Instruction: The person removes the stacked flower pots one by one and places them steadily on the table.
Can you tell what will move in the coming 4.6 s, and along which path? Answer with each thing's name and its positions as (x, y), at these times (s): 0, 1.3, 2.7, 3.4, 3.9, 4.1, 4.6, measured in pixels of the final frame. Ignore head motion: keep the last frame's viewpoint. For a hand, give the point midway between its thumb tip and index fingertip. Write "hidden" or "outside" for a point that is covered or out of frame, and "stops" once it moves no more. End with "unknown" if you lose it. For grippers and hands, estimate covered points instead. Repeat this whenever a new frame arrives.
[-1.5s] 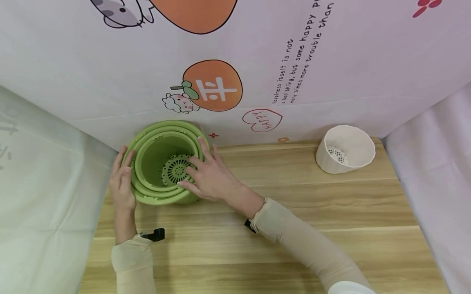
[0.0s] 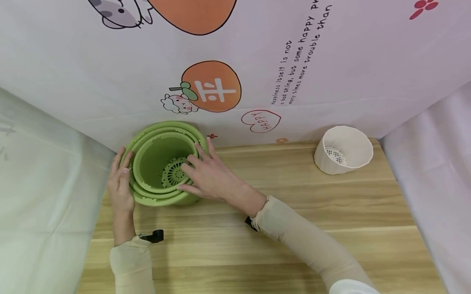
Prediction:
small green flower pot: (166, 163) (165, 163) (163, 158) (161, 155) (161, 150) (159, 148) (156, 140)
right hand: (188, 179) (188, 183) (185, 179) (184, 176) (183, 171) (182, 169) (181, 163)

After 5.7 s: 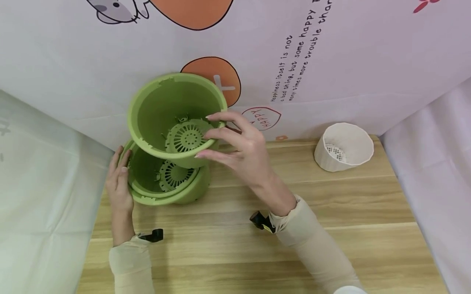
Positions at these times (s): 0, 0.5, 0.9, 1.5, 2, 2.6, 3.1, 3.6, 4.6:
small green flower pot: (178, 119) (199, 116) (216, 117) (234, 122) (243, 125) (257, 130) (265, 132) (275, 139) (290, 143)
right hand: (205, 149) (224, 145) (240, 146) (255, 147) (263, 150) (276, 156) (285, 158) (293, 164) (305, 167)

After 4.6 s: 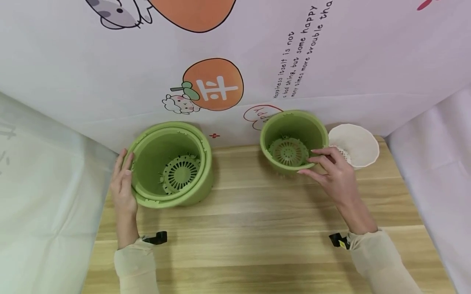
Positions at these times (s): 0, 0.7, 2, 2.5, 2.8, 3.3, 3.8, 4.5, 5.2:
right hand: (310, 166) (310, 169) (312, 166) (308, 160) (298, 160) (279, 159) (259, 156) (235, 159) (211, 169)

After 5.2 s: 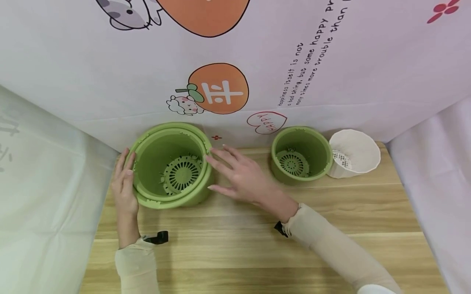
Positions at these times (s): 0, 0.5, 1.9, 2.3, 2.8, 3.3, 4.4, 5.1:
left hand: (135, 160) (135, 161) (136, 162) (138, 165) (137, 162) (136, 161) (140, 171) (136, 159)
right hand: (212, 172) (202, 177) (193, 183) (196, 186) (196, 189) (196, 189) (199, 190) (201, 187)

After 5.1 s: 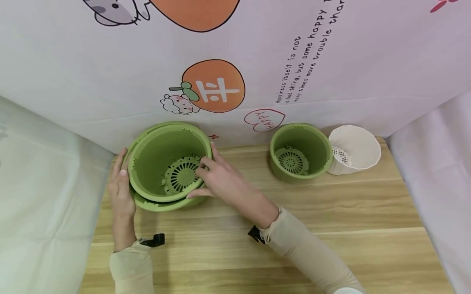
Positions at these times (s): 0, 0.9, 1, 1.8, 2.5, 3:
medium green flower pot: (169, 163) (165, 161) (165, 161) (157, 155) (151, 146) (148, 142)
right hand: (198, 188) (196, 188) (196, 188) (190, 184) (189, 178) (190, 175)

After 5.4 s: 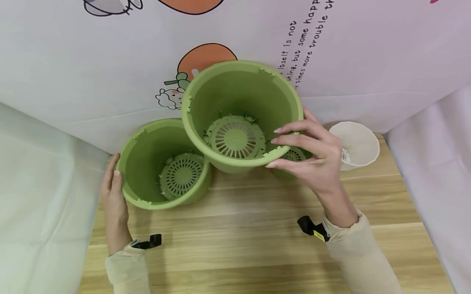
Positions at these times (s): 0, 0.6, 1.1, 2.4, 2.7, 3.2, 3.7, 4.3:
medium green flower pot: (242, 116) (246, 126) (240, 136) (240, 148) (243, 148) (241, 150) stops
left hand: (121, 163) (117, 165) (116, 166) stops
right hand: (278, 153) (278, 160) (267, 167) (264, 175) (266, 176) (263, 177) (260, 179) (258, 173)

